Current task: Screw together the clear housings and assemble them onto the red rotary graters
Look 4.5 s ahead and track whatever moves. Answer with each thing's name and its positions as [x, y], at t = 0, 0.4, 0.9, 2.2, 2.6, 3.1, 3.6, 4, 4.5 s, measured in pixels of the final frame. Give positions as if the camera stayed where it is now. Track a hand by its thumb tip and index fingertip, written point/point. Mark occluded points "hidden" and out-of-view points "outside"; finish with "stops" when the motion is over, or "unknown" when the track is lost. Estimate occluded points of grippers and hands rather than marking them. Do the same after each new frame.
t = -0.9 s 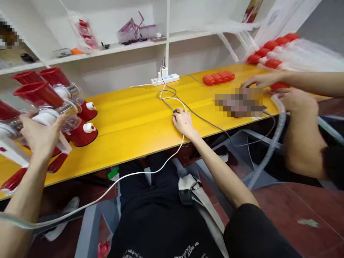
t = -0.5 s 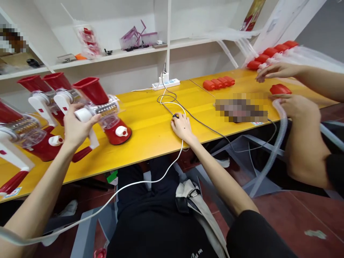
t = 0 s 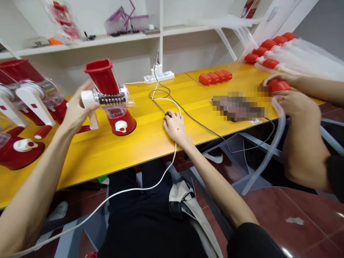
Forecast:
red food pusher: [103, 76] [97, 78] [115, 76] [108, 75] [108, 77] [108, 78] stops
metal grating drum: [112, 99] [110, 102] [121, 101] [114, 98] [115, 99] [115, 100] [115, 100] [115, 99] [112, 99]
left hand: [101, 106]/[90, 86] [122, 137]/[110, 126] [127, 133]/[118, 113] [125, 125]/[115, 111] [124, 126]/[115, 112] [124, 125]/[114, 111] stops
right hand: [163, 122]/[164, 119] [164, 123]/[163, 121] [164, 123]/[163, 121] [130, 87]/[126, 89] [126, 97]/[126, 96] [127, 97]/[126, 96] [127, 97]/[126, 96] [126, 96]/[125, 94] [125, 97]/[126, 92]

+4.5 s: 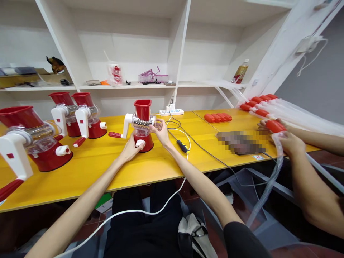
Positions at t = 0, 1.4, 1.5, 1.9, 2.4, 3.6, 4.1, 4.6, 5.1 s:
red grater base: [144, 143] [143, 143] [144, 143] [143, 143] [143, 143] [142, 143] [139, 144] [135, 146] [133, 147]
clear plastic housing: [142, 124] [142, 124] [142, 124] [143, 124] [143, 123] [141, 119] [137, 120] [128, 122] [127, 123]
red food pusher: [142, 110] [142, 110] [142, 110] [142, 109] [145, 94] [163, 133] stops
white crank with red grip: [126, 128] [126, 126] [126, 127] [126, 126] [126, 127] [127, 122] [126, 122] [144, 122] [142, 123]
metal grating drum: [142, 123] [141, 123] [141, 123] [141, 123] [143, 123] [141, 122] [137, 124] [129, 125] [128, 126]
left hand: [145, 143]/[138, 131] [142, 144]/[138, 133] [142, 144]/[138, 133] [143, 144]/[138, 132] [142, 145]/[138, 133] [136, 140]/[135, 133] [136, 142]/[135, 134] [127, 132]/[131, 134] [126, 132]/[125, 138]
right hand: [152, 122]/[152, 119] [149, 124]/[149, 120] [149, 123]/[149, 118] [137, 108]/[145, 96] [143, 89]/[148, 79] [162, 123]/[164, 119] [142, 119]/[142, 117] [135, 133]/[134, 131] [134, 139]/[133, 133]

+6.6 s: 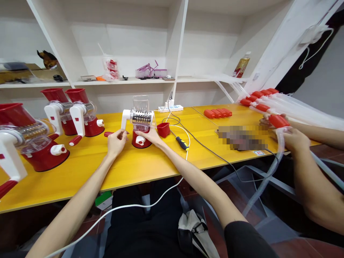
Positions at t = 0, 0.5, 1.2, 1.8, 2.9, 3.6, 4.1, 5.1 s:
red grater base: [141, 140] [141, 140] [133, 139] [137, 143] [131, 143] stops
clear plastic housing: [141, 115] [141, 114] [129, 110] [127, 112] [124, 112] [126, 114] [127, 115] [129, 118]
white crank with red grip: [124, 123] [123, 127] [140, 130] [132, 136] [141, 135] [147, 136] [160, 146] [164, 144]
metal grating drum: [141, 118] [141, 117] [132, 114] [129, 115] [119, 118] [119, 119] [119, 119] [107, 126]
left hand: [126, 132]/[128, 134] [117, 132]/[118, 136] [143, 146]/[146, 149] unknown
right hand: [136, 128]/[136, 124] [137, 128]/[136, 125] [139, 127]/[139, 124] [136, 130]/[135, 127] [133, 132]/[130, 137] [139, 138]/[137, 140] [156, 148]/[158, 144] [129, 133]/[132, 124]

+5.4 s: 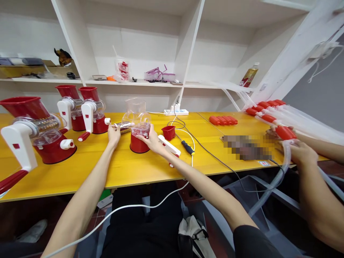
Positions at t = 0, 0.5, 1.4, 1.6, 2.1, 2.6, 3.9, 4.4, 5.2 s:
red grater base: [140, 143] [139, 147] [140, 147] [139, 146] [140, 134] stops
clear plastic housing: [137, 117] [135, 119] [133, 117] [138, 116] [153, 111] [162, 115] [163, 122] [141, 133] [139, 146]
white crank with red grip: [169, 146] [169, 146] [169, 146] [169, 146] [169, 146] [169, 146] [169, 146] [169, 146] [163, 142]
metal grating drum: [123, 128] [127, 124] [127, 124] [127, 124] [127, 108] [133, 115] [122, 125] stops
left hand: [119, 123]/[115, 123] [134, 135]/[129, 133] [144, 142]/[134, 136] [138, 145]/[133, 134] [131, 113]/[128, 109] [133, 123]/[129, 117] [165, 140]/[149, 121] [144, 138]/[139, 119] [143, 138]/[140, 131]
right hand: [137, 133]/[139, 126] [139, 134]/[141, 131] [126, 122]/[137, 107] [134, 117]/[141, 107] [155, 113]/[161, 105] [163, 115]/[171, 111] [178, 118]/[169, 121] [160, 155]/[161, 149] [159, 159]/[161, 153]

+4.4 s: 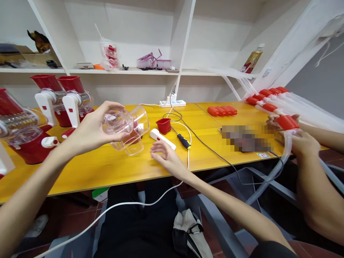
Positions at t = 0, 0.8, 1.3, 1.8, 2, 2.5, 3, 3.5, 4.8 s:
clear plastic housing: [126, 129] [126, 144] [119, 144] [113, 143] [113, 143] [126, 141] [126, 139] [125, 139] [111, 134]
white crank with red grip: [163, 140] [156, 137] [148, 126] [148, 126] [148, 126] [148, 126] [148, 126] [148, 126] [146, 121]
dark-handled screwdriver: [182, 140] [182, 140] [182, 138] [185, 141] [192, 143] [171, 122] [164, 129] [169, 122] [169, 144]
left hand: [130, 134]/[124, 112] [130, 134]/[129, 126] [120, 141]/[111, 119] [105, 144]/[108, 131] [108, 146]/[98, 123] [129, 153]/[119, 138] [134, 155]/[126, 143] [132, 155]/[128, 144] [96, 142]/[87, 135]
right hand: [150, 152]/[153, 145] [152, 155]/[154, 149] [172, 146]/[173, 137] [182, 149]/[185, 142] [190, 149]/[194, 145] [168, 126]/[171, 122] [161, 132]/[163, 129] [162, 124]/[165, 122] [140, 112]/[143, 107]

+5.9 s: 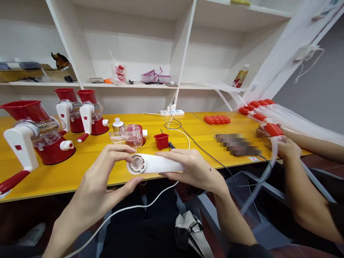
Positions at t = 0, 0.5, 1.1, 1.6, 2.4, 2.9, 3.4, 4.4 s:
white crank with red grip: [153, 164] [155, 158] [150, 160] [151, 162] [155, 162] [158, 164] [160, 166] [166, 170]
white crank cover plate: [160, 164] [157, 158] [151, 160] [152, 163] [156, 162] [159, 164] [161, 166] [157, 124]
left hand: [138, 176]/[136, 162] [140, 155]/[137, 156] [139, 151]/[134, 155] [137, 154]/[136, 159] [144, 155]/[141, 157] [145, 157]/[139, 167] [148, 161]/[137, 168] [146, 117]/[140, 121]
right hand: [160, 174]/[154, 160] [158, 166]/[156, 151] [151, 166]/[151, 154] [151, 168]/[150, 157] [158, 169]/[158, 161] [158, 171]/[158, 159] [159, 171]/[158, 159] [170, 176]/[169, 167]

